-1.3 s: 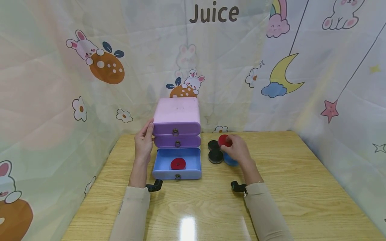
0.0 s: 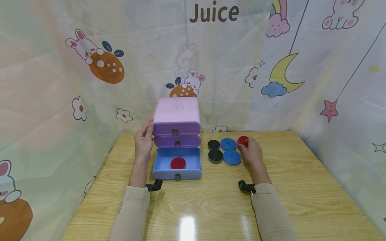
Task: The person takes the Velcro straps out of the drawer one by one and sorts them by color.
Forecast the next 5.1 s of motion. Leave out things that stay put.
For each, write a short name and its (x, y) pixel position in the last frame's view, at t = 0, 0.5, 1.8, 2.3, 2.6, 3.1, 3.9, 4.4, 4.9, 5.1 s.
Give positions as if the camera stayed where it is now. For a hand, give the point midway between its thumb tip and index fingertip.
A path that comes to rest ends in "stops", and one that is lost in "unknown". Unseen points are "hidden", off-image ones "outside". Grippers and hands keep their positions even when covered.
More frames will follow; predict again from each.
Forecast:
right hand: (244, 144) (245, 145) (209, 143) (200, 146) (198, 147) (191, 151) (185, 159) (183, 162) (181, 167) (181, 167)

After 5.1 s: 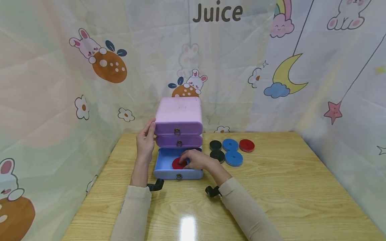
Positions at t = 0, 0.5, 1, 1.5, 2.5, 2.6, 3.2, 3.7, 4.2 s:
red rolled Velcro strap: (179, 163) (180, 163) (182, 162) (182, 159) (197, 154) (198, 154) (210, 150) (220, 147) (231, 146)
right hand: (183, 168) (184, 167) (184, 166) (184, 164) (199, 160) (201, 159) (212, 155) (222, 152) (232, 151)

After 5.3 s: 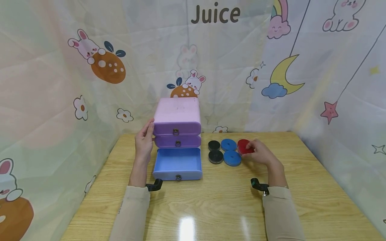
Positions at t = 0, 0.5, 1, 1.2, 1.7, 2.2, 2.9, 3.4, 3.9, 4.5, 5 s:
red rolled Velcro strap: (246, 148) (250, 151) (249, 155) stops
right hand: (247, 153) (251, 156) (251, 160) (251, 161) (239, 148) (218, 146) (200, 156) (191, 162) (185, 170) (182, 175) (180, 187)

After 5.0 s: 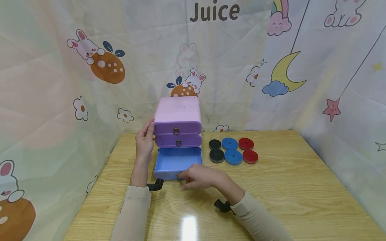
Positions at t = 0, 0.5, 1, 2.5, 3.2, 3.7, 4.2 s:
blue plastic drawer: (179, 165) (179, 165) (179, 165) (179, 163) (179, 160) (180, 155) (179, 152)
right hand: (181, 187) (180, 191) (183, 192) (177, 177) (178, 175) (178, 168) (177, 160)

